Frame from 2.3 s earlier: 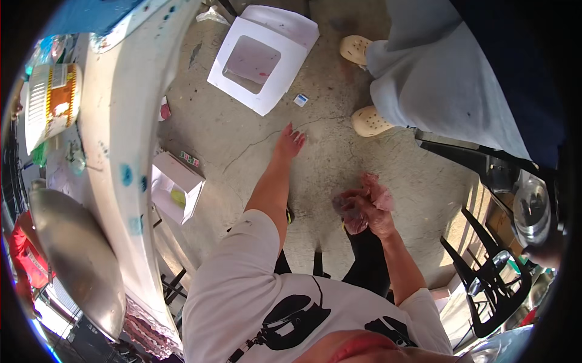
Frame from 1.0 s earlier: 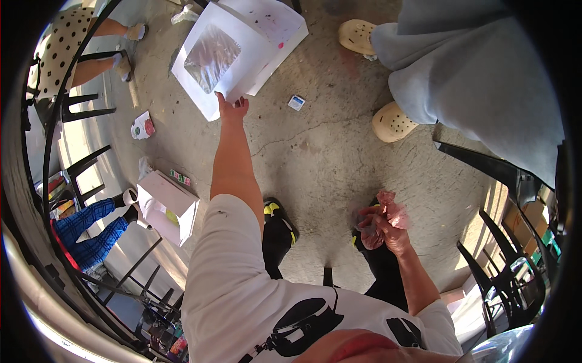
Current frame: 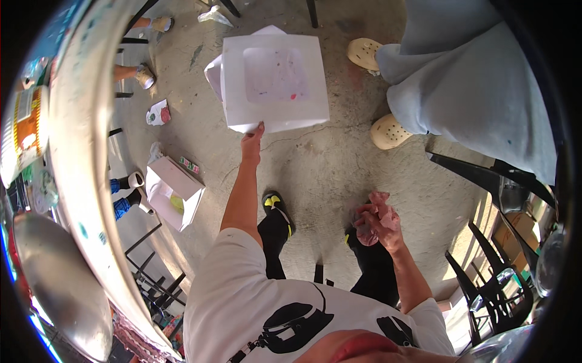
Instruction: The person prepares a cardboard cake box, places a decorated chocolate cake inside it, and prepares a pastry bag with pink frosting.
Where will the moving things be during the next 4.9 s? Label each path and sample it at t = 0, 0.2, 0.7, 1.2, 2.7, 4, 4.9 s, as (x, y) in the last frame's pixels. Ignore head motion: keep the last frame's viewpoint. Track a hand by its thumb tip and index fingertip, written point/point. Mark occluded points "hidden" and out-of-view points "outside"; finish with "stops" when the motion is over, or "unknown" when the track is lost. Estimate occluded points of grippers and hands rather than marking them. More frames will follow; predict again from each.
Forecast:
bunch of pink and grey piping bags: (373, 219) (364, 227) (340, 195) (382, 174) (430, 288) (316, 296) (380, 275)
white cake box lid with window: (275, 80) (294, 123) (300, 124) (317, 123) (315, 193) (271, 176) (318, 181)
white cake box base with frosting specks: (238, 65) (233, 119) (231, 163) (238, 162) (266, 309) outside (225, 291)
left hand: (262, 124)/(261, 130) (276, 169)/(274, 174) (282, 154)/(281, 162) (279, 186)/(263, 163) (294, 292)/(282, 287) outside (239, 309)/(235, 299)
right hand: (369, 215)/(366, 201) (358, 226)/(353, 212) (344, 174)/(336, 168) (396, 147)/(386, 138) (436, 271)/(420, 249) (220, 306)/(227, 288) (347, 265)/(338, 252)

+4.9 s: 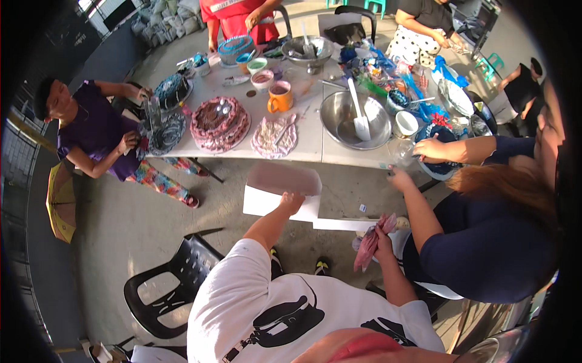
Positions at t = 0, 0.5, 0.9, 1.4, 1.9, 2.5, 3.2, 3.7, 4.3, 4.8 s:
bunch of pink and grey piping bags: (372, 241) (368, 236) (376, 229) (366, 254) (280, 206) (195, 138) (294, 90) (189, 96) (166, 155) (174, 172)
white cake box lid with window: (347, 223) (336, 226) (349, 221) (359, 215) (359, 215) (359, 215) (359, 215) hidden hidden hidden
white cake box base with frosting specks: (282, 191) (265, 208) (289, 189) (324, 183) (324, 183) (324, 183) (324, 183) (324, 183) hidden hidden
left hand: (297, 202)/(301, 198) (276, 208)/(281, 206) (306, 192)/(305, 192) (293, 240)/(299, 235) (235, 293)/(233, 289) (205, 264)/(204, 264) (186, 224)/(186, 224) (168, 228)/(168, 230) (145, 252)/(146, 255) (118, 226)/(120, 228)
right hand: (377, 225)/(374, 223) (370, 221)/(367, 220) (382, 213)/(380, 212) (372, 238)/(371, 236) (273, 196)/(272, 193) (194, 116)/(193, 126) (287, 75)/(291, 73) (185, 72)/(191, 81) (161, 160)/(167, 156) (171, 181)/(180, 181)

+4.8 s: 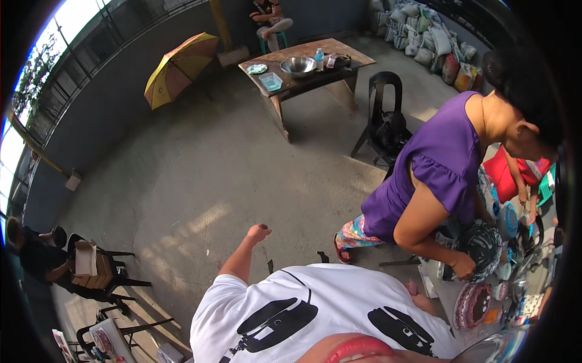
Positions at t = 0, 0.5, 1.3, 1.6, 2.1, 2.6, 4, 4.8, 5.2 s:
bunch of pink and grey piping bags: (412, 289) hidden hidden hidden hidden hidden (460, 86) (487, 108) (502, 116)
left hand: (271, 231)/(267, 228) (237, 210)/(235, 210) (314, 100)/(312, 105) (355, 71)/(353, 78) (387, 78)/(386, 84) (393, 88)/(397, 89) (438, 102)/(441, 114) (417, 78)/(413, 77) (461, 99)/(459, 99)
right hand: (405, 296)/(407, 298) (376, 228)/(380, 230) (385, 197)/(389, 203) (383, 194)/(386, 202) (349, 183)/(348, 191) (337, 170)/(334, 176) (467, 84)/(467, 88) (490, 108)/(491, 110) (506, 116)/(506, 118)

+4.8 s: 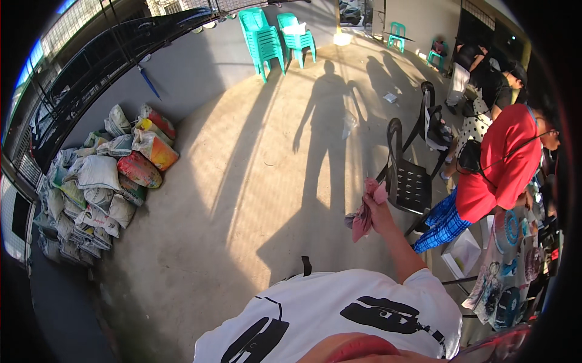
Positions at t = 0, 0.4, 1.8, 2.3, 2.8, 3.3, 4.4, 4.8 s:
bunch of pink and grey piping bags: (366, 211) (343, 139) (329, 54) (328, 39) (328, 32) (329, 29) (321, 23) (315, 21)
left hand: (218, 320)/(217, 324) (230, 202)/(228, 206) (270, 73)/(267, 74) (263, 88)/(260, 92) (280, 57)/(277, 59) (294, 31)/(292, 31) (294, 35)/(295, 34) (298, 31)/(299, 30)
right hand: (365, 198)/(365, 193) (344, 126)/(345, 127) (331, 48)/(331, 49) (328, 35)/(329, 36) (330, 28)/(330, 29) (330, 26)/(331, 27) (322, 21)/(323, 22) (316, 18)/(316, 19)

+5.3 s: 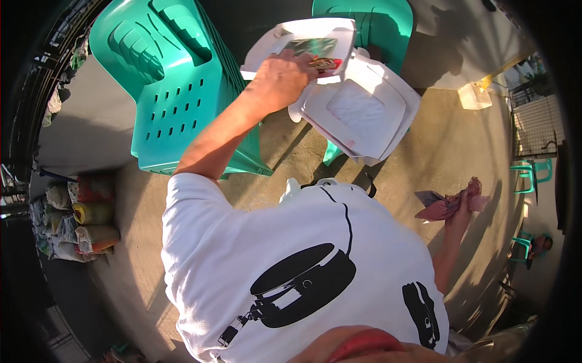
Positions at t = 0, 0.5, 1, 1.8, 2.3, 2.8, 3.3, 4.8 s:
bunch of pink and grey piping bags: (448, 204) (448, 178) (446, 170) (448, 195) (427, 117) (460, 190) (435, 239) outside
small white box lid with window: (303, 50) (198, 104) (188, 105) (188, 105) (188, 105) (188, 105) (188, 105) hidden
red snack packet: (323, 64) (156, 107) (162, 110) (162, 110) (162, 110) (162, 110) (162, 110) hidden
large pink-smudged box lid with window: (356, 107) (356, 107) (356, 107) (358, 83) (278, 22) (367, 152) (377, 173) outside
large white cake box base with flaps: (356, 113) (356, 113) (356, 113) (356, 113) (356, 113) (354, 98) (361, 108) (312, 345)
left hand: (301, 78)/(311, 75) (155, 131)/(156, 128) (151, 118)/(160, 102) (324, 53)/(320, 50) (201, 48)/(201, 47) (316, 130)/(320, 123) (331, 143)/(326, 137) outside
right hand: (467, 192)/(463, 190) (461, 165)/(459, 161) (460, 158)/(457, 156) (463, 184)/(458, 183) (440, 102)/(435, 100) (475, 177)/(473, 176) (450, 229)/(452, 224) outside

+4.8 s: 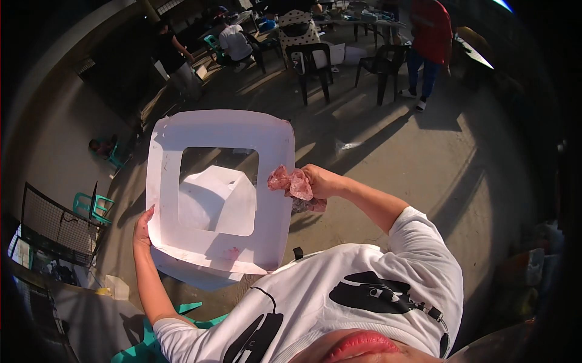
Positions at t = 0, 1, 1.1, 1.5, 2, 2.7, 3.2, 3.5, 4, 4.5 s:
bunch of pink and grey piping bags: (296, 186) (499, 191) (501, 187) (502, 176) (501, 141) (495, 93) (487, 60) (483, 55) (479, 49) (471, 37)
large pink-smudged box lid with window: (220, 189) (487, 153) (489, 151) (481, 141) (485, 123) (480, 83) (477, 53) (474, 50) (472, 45) (469, 38)
large white cake box base with flaps: (215, 207) (399, 91) (405, 81) (379, 104) (373, 116) (426, 52) (433, 43) (430, 46) (445, 40) (442, 31)
left hand: (152, 208)/(160, 204) (363, 70)/(367, 75) (359, 84)/(364, 87) (350, 108)/(351, 115) (373, 118)/(367, 121) (417, 48)/(419, 51) (425, 37)/(426, 39) (428, 43)/(427, 45) (438, 34)/(438, 36) (434, 22)/(434, 23)
right hand: (296, 192)/(296, 192) (503, 173)/(504, 172) (506, 170)/(507, 168) (504, 161)/(506, 161) (499, 132)/(499, 134) (493, 88)/(495, 91) (483, 56)/(484, 58) (479, 51)/(480, 53) (476, 46)/(478, 48) (468, 34)/(470, 36)

